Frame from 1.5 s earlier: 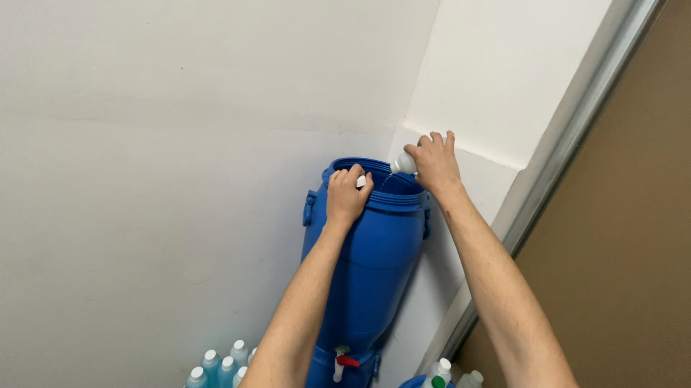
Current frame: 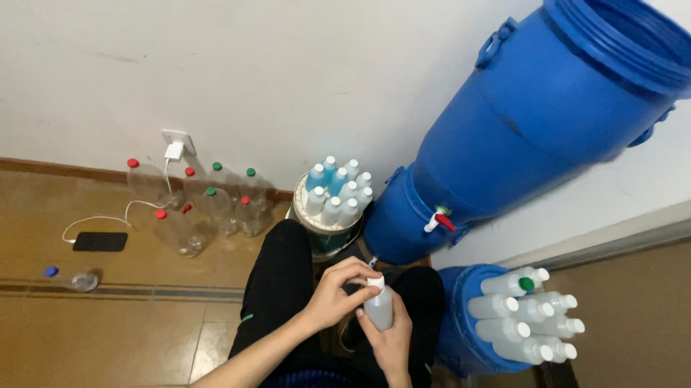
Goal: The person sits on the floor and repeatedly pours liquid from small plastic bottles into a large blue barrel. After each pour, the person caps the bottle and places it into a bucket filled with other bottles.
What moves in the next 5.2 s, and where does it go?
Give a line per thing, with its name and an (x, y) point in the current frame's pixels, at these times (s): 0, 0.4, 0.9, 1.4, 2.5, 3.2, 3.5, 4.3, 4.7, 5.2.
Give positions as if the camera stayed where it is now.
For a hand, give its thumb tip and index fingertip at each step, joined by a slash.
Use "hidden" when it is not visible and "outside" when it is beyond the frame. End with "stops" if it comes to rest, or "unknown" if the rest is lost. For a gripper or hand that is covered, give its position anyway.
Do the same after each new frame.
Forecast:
small translucent plastic bottle: (379, 306) (381, 315) (370, 315) (372, 318) (363, 328) (331, 188) (324, 192) hidden hidden (343, 195)
white bottle cap: (376, 281) (379, 293) (365, 295) (364, 304) (368, 299) (337, 169) hidden hidden hidden (348, 188)
small translucent plastic bottle: (338, 183) (338, 183) (338, 183) (338, 183) (338, 183) (338, 183) (338, 183) (334, 183) (351, 162) (429, 286)
white bottle cap: (342, 172) (342, 172) (342, 172) (342, 172) (342, 172) (342, 172) (342, 172) (335, 166) (358, 149) (457, 273)
left hand: (379, 289)/(381, 278) (383, 302)/(380, 286) (371, 308)/(364, 295) (367, 308)/(369, 296) (368, 314)/(373, 296) (341, 176)/(342, 167) (328, 187)/(332, 177) (327, 170)/(333, 170) (343, 155)/(348, 144) (424, 269)/(428, 250)
right hand: (355, 313)/(377, 290) (359, 320)/(386, 298) (347, 321)/(373, 296) (351, 332)/(370, 304) (362, 339)/(359, 316) (347, 304)/(348, 291) (341, 307)/(342, 294) (336, 312)/(337, 298) (349, 301)/(351, 287) (387, 281)/(400, 257)

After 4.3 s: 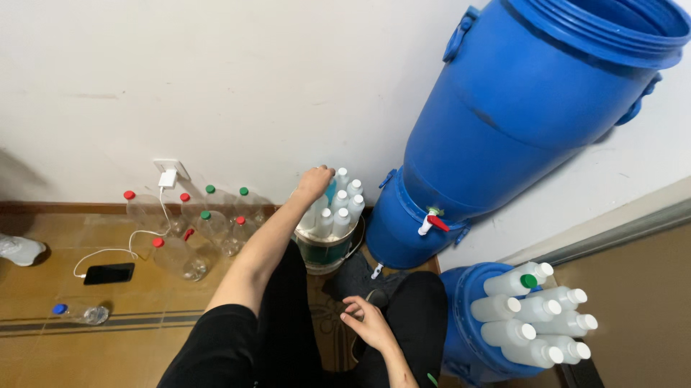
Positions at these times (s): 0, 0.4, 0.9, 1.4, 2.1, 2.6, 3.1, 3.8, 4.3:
small translucent plastic bottle: (330, 190) (340, 168) (423, 295) (448, 289) (498, 271) outside outside outside outside
white bottle cap: (329, 172) (344, 155) (445, 286) (503, 198) (569, 99) (589, 5) (591, 5) stops
left hand: (324, 177)/(331, 177) (335, 161)/(339, 150) (415, 265)/(419, 246) (449, 288)/(480, 260) (559, 111)/(529, 98) outside/(571, 10) outside/(579, 9) outside/(582, 11) outside/(585, 8)
right hand: (344, 318)/(344, 303) (356, 306)/(358, 291) (383, 282)/(396, 256) (399, 282)/(420, 257) (445, 245)/(461, 231) (636, 88)/(676, 76) outside outside outside

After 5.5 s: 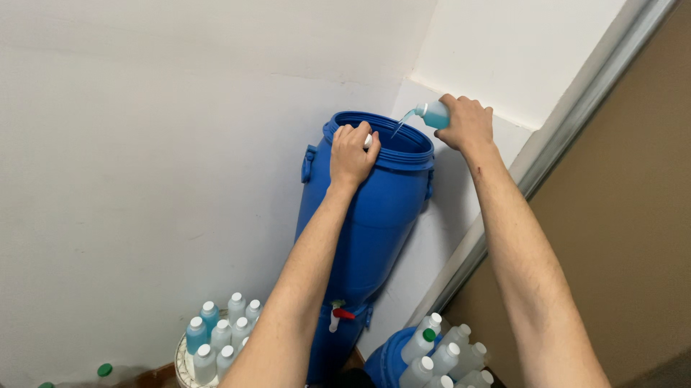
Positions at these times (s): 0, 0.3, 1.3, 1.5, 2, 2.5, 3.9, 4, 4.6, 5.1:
small translucent plastic bottle: (435, 114) (436, 114) (439, 113) (438, 112) (439, 111) (442, 113) (438, 112) (437, 113) (427, 119) (431, 147)
white bottle cap: (368, 141) (368, 141) (368, 142) (368, 141) (368, 141) (369, 141) (369, 143) (369, 142) (364, 140) (282, 285)
left hand: (378, 133)/(369, 139) (377, 132)/(368, 139) (379, 134)/(369, 140) (378, 133)/(369, 140) (377, 134)/(369, 141) (379, 134)/(370, 141) (379, 135)/(370, 142) (379, 136)/(370, 141) (373, 133)/(365, 140) (283, 289)/(297, 285)
right hand: (444, 130)/(442, 105) (445, 129)/(443, 104) (453, 128)/(447, 103) (450, 129)/(444, 102) (456, 126)/(445, 100) (462, 128)/(446, 104) (461, 121)/(439, 101) (459, 121)/(437, 101) (422, 113)/(417, 115) (412, 165)/(434, 145)

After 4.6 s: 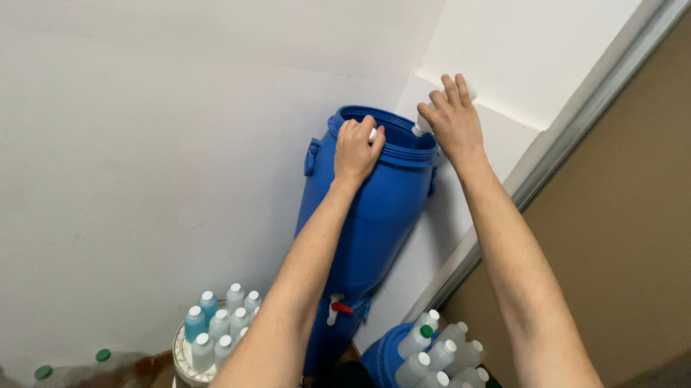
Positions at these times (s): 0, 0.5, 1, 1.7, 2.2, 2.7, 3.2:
small translucent plastic bottle: (437, 115) (436, 147) outside outside outside (273, 367) (243, 265)
white bottle cap: (373, 135) (277, 284) outside outside (248, 385) (269, 337) (255, 248)
small translucent plastic bottle: (208, 307) (208, 307) (208, 307) (208, 307) (208, 307) (205, 318) (202, 282)
white bottle cap: (207, 295) (207, 295) (207, 295) (207, 295) (207, 295) (201, 285) (194, 274)
left hand: (382, 128)/(373, 135) (288, 280)/(302, 278) outside/(260, 373) outside outside/(264, 378) (215, 316)/(211, 301) (200, 286)/(197, 275)
right hand: (432, 110)/(427, 111) (420, 161)/(443, 142) outside/(280, 377) outside/(272, 385) outside (273, 372)/(281, 350) (246, 271)/(260, 248)

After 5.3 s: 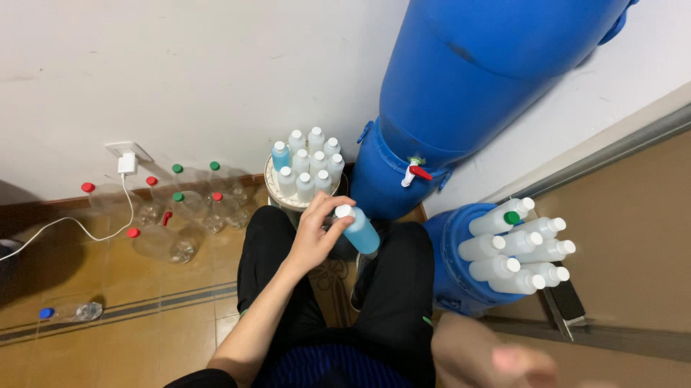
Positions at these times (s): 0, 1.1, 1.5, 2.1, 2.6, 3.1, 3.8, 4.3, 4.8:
small translucent plastic bottle: (361, 232) (373, 252) (375, 252) (382, 268) (466, 186) outside outside outside outside
white bottle cap: (343, 212) (371, 233) (355, 223) outside outside outside outside stops
left hand: (353, 217)/(354, 201) (371, 245)/(394, 214) (378, 218)/(371, 217) outside outside outside outside stops
right hand: (515, 338)/(505, 323) (356, 262)/(369, 234) (360, 257)/(374, 232) (361, 267)/(370, 252) (438, 179)/(449, 168) outside outside outside outside

